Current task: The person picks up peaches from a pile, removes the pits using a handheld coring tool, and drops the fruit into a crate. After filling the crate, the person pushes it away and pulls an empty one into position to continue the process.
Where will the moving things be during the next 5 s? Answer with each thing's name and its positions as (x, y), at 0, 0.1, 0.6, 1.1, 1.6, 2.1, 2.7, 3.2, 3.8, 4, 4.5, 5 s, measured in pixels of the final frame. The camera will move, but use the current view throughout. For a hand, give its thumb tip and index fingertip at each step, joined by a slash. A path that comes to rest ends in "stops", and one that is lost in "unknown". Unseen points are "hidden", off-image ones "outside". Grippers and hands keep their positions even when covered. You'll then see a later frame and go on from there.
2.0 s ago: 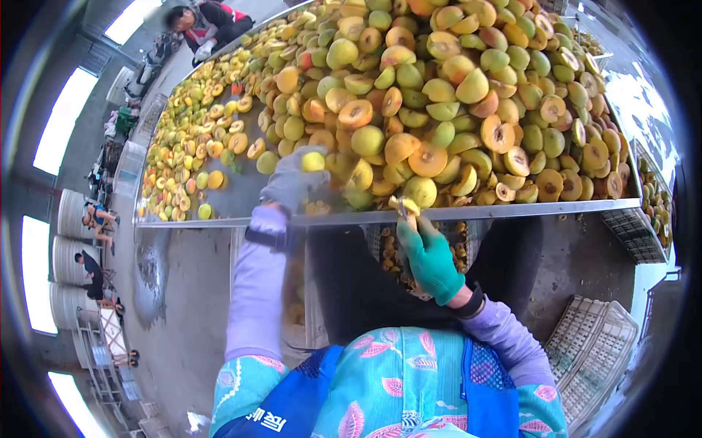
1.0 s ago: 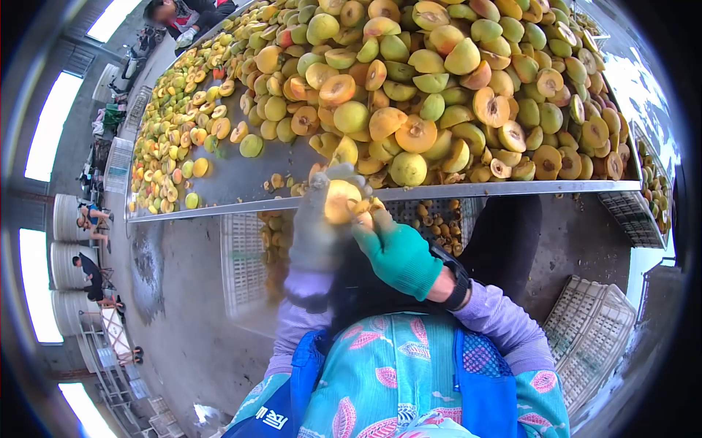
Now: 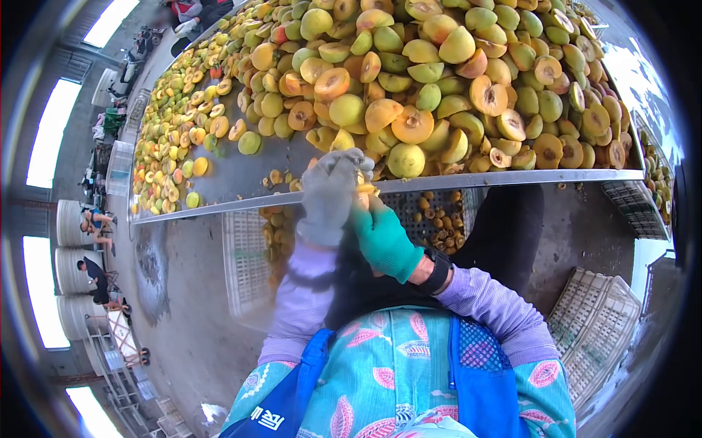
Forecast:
wooden-handled coring tool: (364, 201) (362, 199) (372, 220) (377, 202) (372, 214) (357, 187) (354, 188) (357, 188) (413, 228) (398, 228) (381, 190) (368, 197)
yellow-green peach half: (360, 182) (359, 175) (367, 176) (377, 165) (341, 161) (352, 165) (346, 170) (354, 171) hidden hidden hidden hidden
yellow peach half: (342, 141) (342, 141) (342, 141) (342, 141) (342, 141) (342, 141) (342, 141) (342, 141) (342, 141) (341, 145) (341, 175) (354, 186)
left hand: (346, 149)/(361, 158) (343, 149)/(359, 155) (357, 144)/(372, 155) (381, 140)/(384, 140) (315, 132)/(349, 134) (320, 145)/(357, 142) (321, 144)/(356, 149) (332, 148)/(358, 149) (265, 195)/(269, 191) (337, 159)/(323, 137) (352, 187)/(343, 156) (337, 173)/(344, 160)
right hand: (352, 206)/(354, 213) (352, 204)/(355, 211) (356, 197)/(352, 212) (364, 183)/(362, 197) (361, 217)/(368, 215) (347, 197)/(366, 196) (347, 199)/(364, 192) (348, 195)/(361, 195) (401, 193)/(393, 221) (393, 185)/(381, 214) (367, 200)/(366, 186) (364, 204)/(377, 205)

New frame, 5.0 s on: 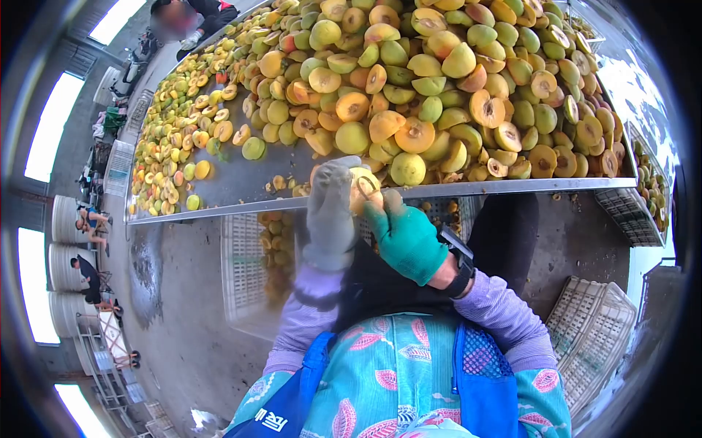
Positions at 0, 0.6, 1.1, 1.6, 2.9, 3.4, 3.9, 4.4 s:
wooden-handled coring tool: (374, 200) (374, 206) (386, 194) hidden (395, 243) (402, 219) (407, 226) (395, 214)
yellow peach half: (363, 188) (366, 185) (381, 172) hidden hidden hidden hidden hidden
orange peach half: (316, 175) (316, 175) (316, 175) (316, 175) (316, 175) (315, 179) (362, 205) (365, 206)
left hand: (345, 177)/(353, 165) (352, 172)/(361, 168) (376, 151)/(386, 154) (401, 139)/(405, 145) (291, 189)/(281, 185) (303, 160)/(318, 163) (355, 175)/(375, 187) (361, 187)/(377, 190)
right hand: (370, 207)/(382, 209) (363, 213)/(366, 215) (373, 199)/(371, 211) (388, 181)/(377, 198) (384, 206)/(378, 234) (396, 184)/(381, 209) (403, 189)/(386, 219) (389, 221)/(390, 226)

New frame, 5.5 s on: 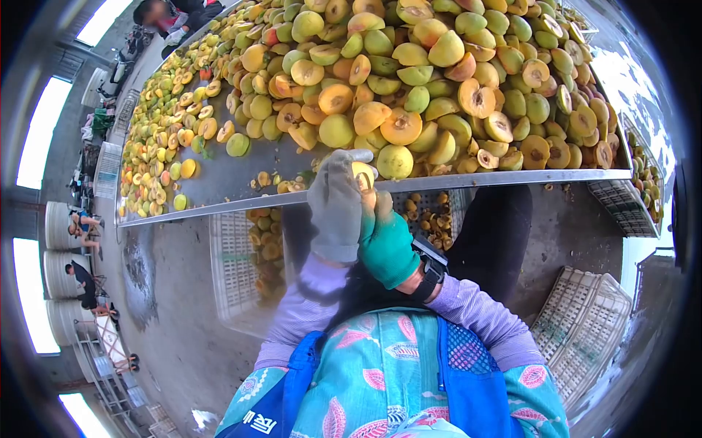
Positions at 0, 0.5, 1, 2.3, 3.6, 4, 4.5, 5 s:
wooden-handled coring tool: (369, 199) (369, 196) (375, 184) (362, 244) (360, 189) (358, 194) (373, 216) (372, 192)
orange peach half: (362, 176) (366, 175) (372, 163) (335, 198) hidden hidden hidden hidden
yellow peach half: (366, 147) (366, 147) (366, 147) (366, 147) (343, 177) (359, 175) (362, 181) (367, 178)
left hand: (338, 157)/(363, 158) (358, 154)/(368, 161) (352, 146)/(371, 145) (310, 169)/(345, 179) (344, 169)/(345, 154) (340, 158)/(351, 154) (360, 158)/(363, 162) (344, 157)/(360, 154)
right hand: (356, 209)/(369, 206) (359, 203)/(366, 203) (371, 194)/(374, 188) (352, 205)/(345, 239) (353, 196)/(368, 200) (351, 199)/(365, 203) (359, 195)/(357, 214) (364, 196)/(377, 199)

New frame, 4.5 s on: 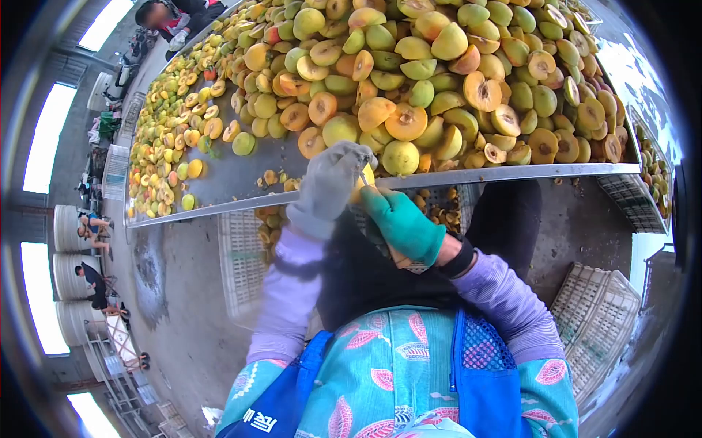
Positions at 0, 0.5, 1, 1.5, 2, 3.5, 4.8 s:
wooden-handled coring tool: (378, 214) (377, 189) (382, 183) (390, 230) (414, 238) (401, 232) (371, 198)
yellow peach half: (364, 178) (366, 177) (378, 169) (392, 175) hidden hidden hidden
orange-yellow peach half: (295, 117) (295, 117) (295, 117) (295, 117) (295, 117) (295, 117) (352, 186)
left hand: (364, 155)/(368, 159) (347, 154)/(364, 151) (357, 157)/(366, 151) (385, 157)/(394, 158) (410, 162)/(416, 169) (256, 202)/(247, 193) (352, 160)/(363, 159)
right hand: (364, 193)/(363, 211) (369, 193)/(383, 196) (375, 189)/(391, 194) (376, 199)/(367, 214) (401, 183)/(384, 217) (389, 196)/(381, 224) (365, 206)/(374, 205)

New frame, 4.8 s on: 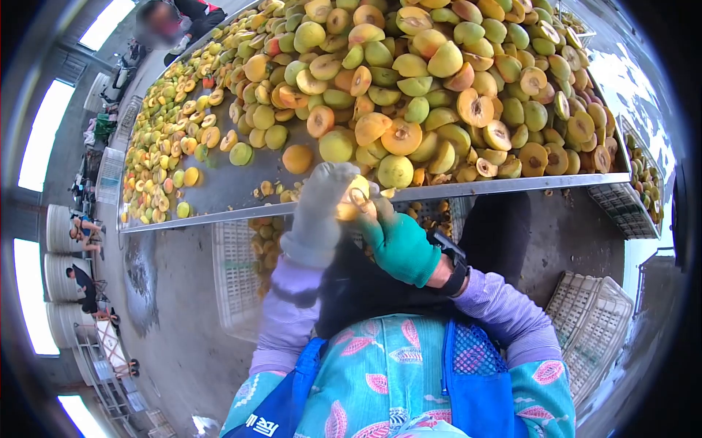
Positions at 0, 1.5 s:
wooden-handled coring tool: (367, 210) (398, 241)
left hand: (350, 174)/(361, 173) (278, 194)/(261, 186)
right hand: (362, 218)/(370, 218) (387, 211)/(378, 233)

